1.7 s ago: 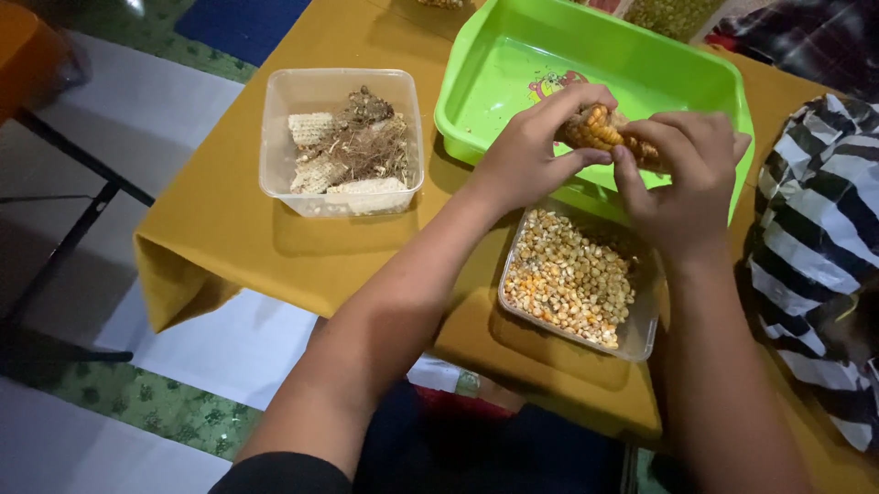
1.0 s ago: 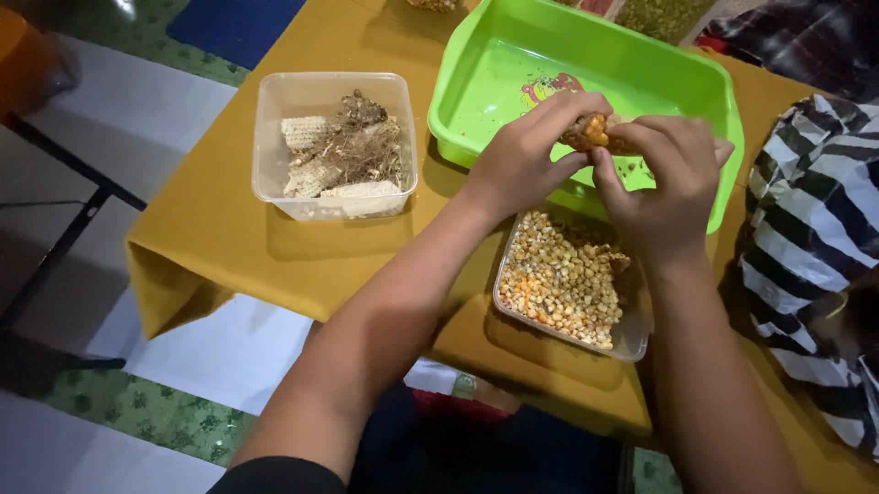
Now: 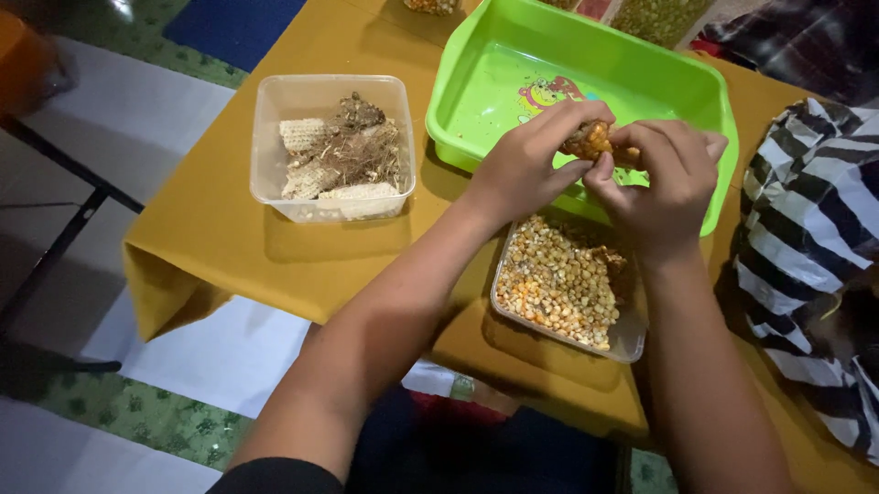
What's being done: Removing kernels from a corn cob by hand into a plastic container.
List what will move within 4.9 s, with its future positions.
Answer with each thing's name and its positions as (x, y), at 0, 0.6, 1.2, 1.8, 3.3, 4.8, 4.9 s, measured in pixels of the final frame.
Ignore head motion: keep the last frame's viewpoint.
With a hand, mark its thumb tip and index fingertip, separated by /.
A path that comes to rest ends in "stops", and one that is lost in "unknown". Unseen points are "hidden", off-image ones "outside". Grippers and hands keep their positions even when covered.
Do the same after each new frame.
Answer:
partly shelled corn cob: (625, 144) (607, 154) (616, 152) (612, 151) (610, 145) (604, 123) (604, 122)
left hand: (589, 163)/(609, 122) (591, 175)/(612, 128) (597, 174)/(616, 124) (586, 166)/(608, 122) (584, 164)/(607, 115) (586, 141)/(573, 94) (586, 140)/(572, 94)
right hand: (614, 151)/(617, 142) (602, 164)/(613, 150) (607, 165)/(616, 149) (604, 152)/(606, 142) (610, 143)/(611, 130) (608, 243)/(601, 242) (605, 240)/(597, 236)

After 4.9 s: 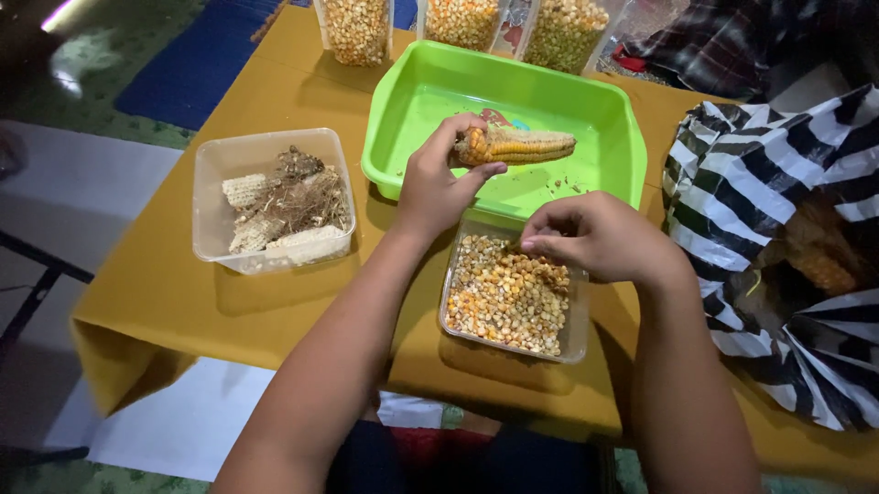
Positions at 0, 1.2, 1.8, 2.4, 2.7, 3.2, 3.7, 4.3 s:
partly shelled corn cob: (512, 145) (514, 148) (516, 159) (523, 166) (522, 167) (524, 162) (515, 151) (513, 149)
left hand: (501, 163)/(480, 124) (503, 164)/(481, 119) (513, 177)/(497, 133) (505, 184)/(513, 142) (509, 189)/(515, 146) (521, 181)/(510, 138) (509, 173)/(490, 130) (504, 167)/(482, 123)
right hand: (528, 249)/(523, 246) (522, 274)/(505, 274) (510, 171)/(518, 148) (515, 173)/(515, 169) (518, 172)/(519, 169) (555, 169)/(550, 174) (516, 188)/(520, 187) (504, 218)/(498, 216)

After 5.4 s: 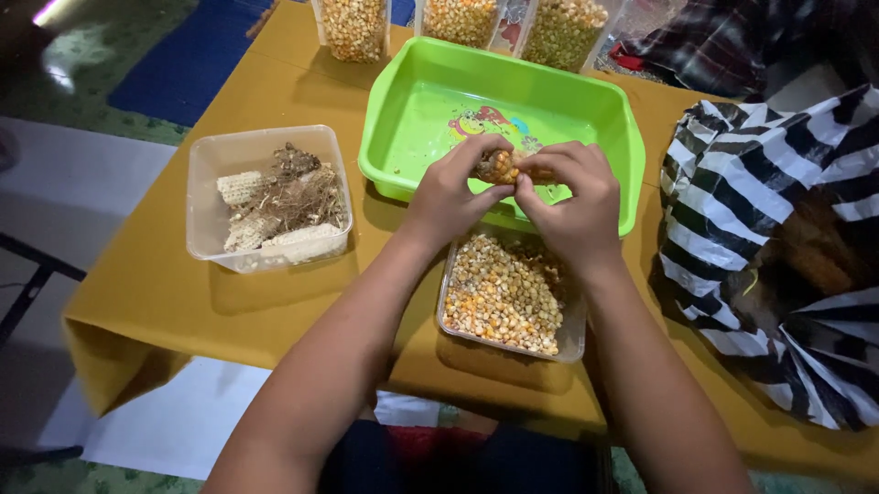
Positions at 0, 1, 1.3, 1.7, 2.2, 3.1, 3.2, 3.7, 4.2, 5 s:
partly shelled corn cob: (522, 167) (519, 168) (520, 167) (516, 161) (514, 155) (513, 152) (515, 153) (515, 164) stops
left hand: (517, 189)/(511, 144) (515, 189)/(510, 143) (516, 188)/(510, 141) (513, 180)/(497, 133) (508, 172)/(487, 127) (505, 170)/(482, 127) (506, 173)/(486, 127) (515, 187)/(502, 140) (512, 185)/(504, 138) (519, 188)/(510, 142)
right hand: (524, 173)/(520, 168) (519, 159)/(520, 159) (514, 160)/(516, 163) (564, 144)/(562, 152) (523, 184)/(529, 171) (504, 228)/(501, 220) (511, 196)/(511, 179) (517, 171)/(514, 155) (518, 168)/(515, 161) (550, 159)/(542, 163)

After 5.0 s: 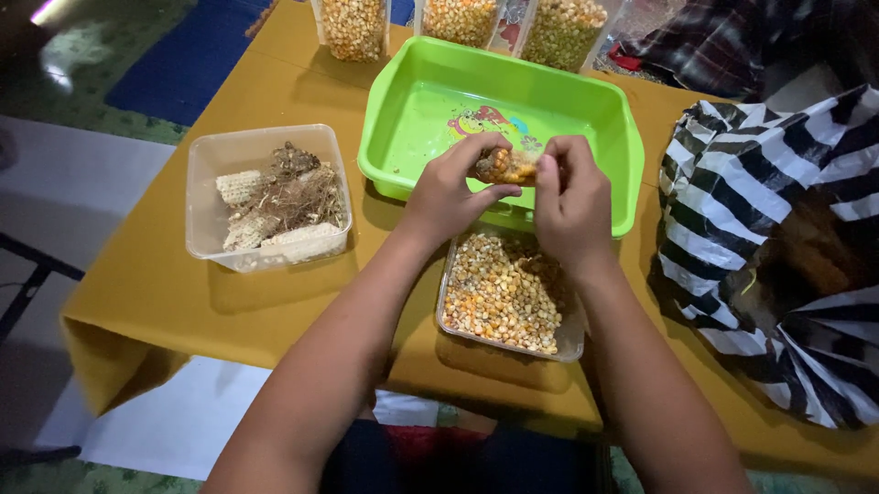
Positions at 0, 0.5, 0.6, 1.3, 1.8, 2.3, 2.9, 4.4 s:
left hand: (518, 187)/(509, 141) (511, 181)/(500, 135) (510, 179)/(497, 132) (506, 172)/(488, 127) (510, 177)/(493, 130) (515, 186)/(505, 140) (513, 187)/(507, 143) (507, 172)/(487, 125)
right hand: (549, 158)/(542, 162) (544, 161)/(540, 174) (525, 173)/(525, 177) (493, 252)/(483, 240) (511, 188)/(511, 178) (521, 170)/(517, 158) (518, 167)/(519, 165) (500, 243)/(496, 235)

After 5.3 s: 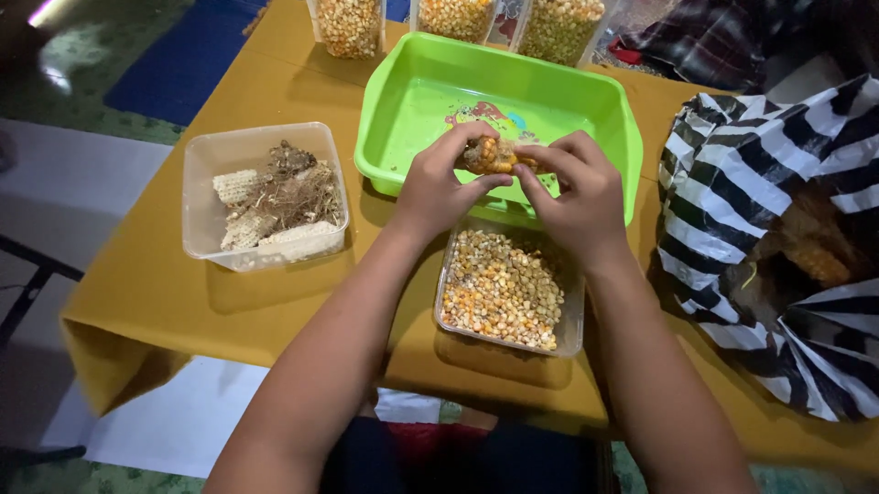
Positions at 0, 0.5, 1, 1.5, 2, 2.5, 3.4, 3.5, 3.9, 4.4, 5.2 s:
left hand: (513, 179)/(499, 132) (510, 180)/(498, 136) (509, 180)/(499, 136) (514, 182)/(502, 137) (510, 172)/(490, 128) (503, 164)/(477, 120) (515, 184)/(505, 138) (516, 183)/(506, 138) (517, 183)/(505, 137) (513, 187)/(506, 141) (503, 171)/(484, 128)
right hand: (520, 163)/(519, 147) (521, 164)/(517, 153) (519, 164)/(514, 156) (517, 159)/(517, 162) (547, 154)/(541, 159) (513, 238)/(506, 225) (528, 168)/(529, 157) (530, 170)/(527, 160) (530, 168)/(523, 160) (522, 167)/(525, 165) (573, 159)/(566, 194)

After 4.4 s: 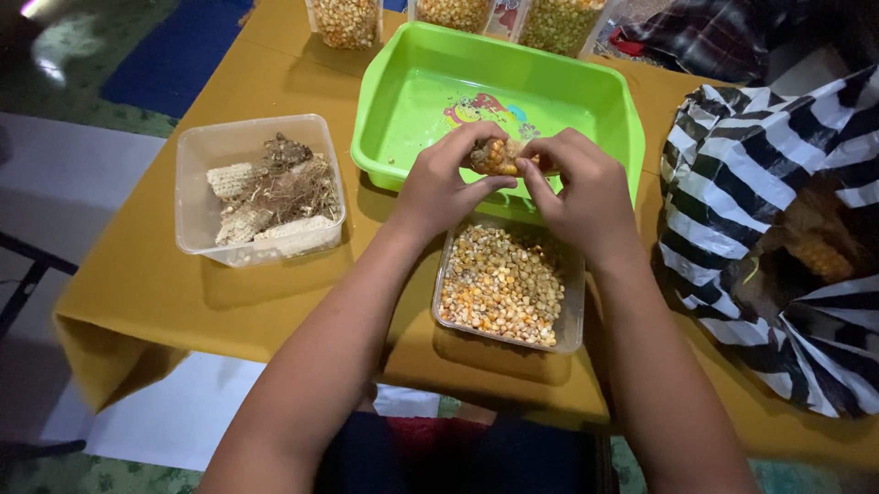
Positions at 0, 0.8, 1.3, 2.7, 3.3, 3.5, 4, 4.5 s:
left hand: (513, 181)/(506, 133) (503, 165)/(484, 120) (502, 162)/(482, 115) (512, 177)/(500, 130) (513, 177)/(501, 130) (514, 177)/(501, 130) (516, 177)/(506, 132) (504, 163)/(487, 118)
right hand: (523, 161)/(526, 158) (575, 152)/(567, 188) (509, 216)/(514, 218) (523, 162)/(522, 150) (528, 161)/(525, 152) (528, 164)/(522, 153) (526, 157)/(525, 156) (571, 166)/(560, 184)

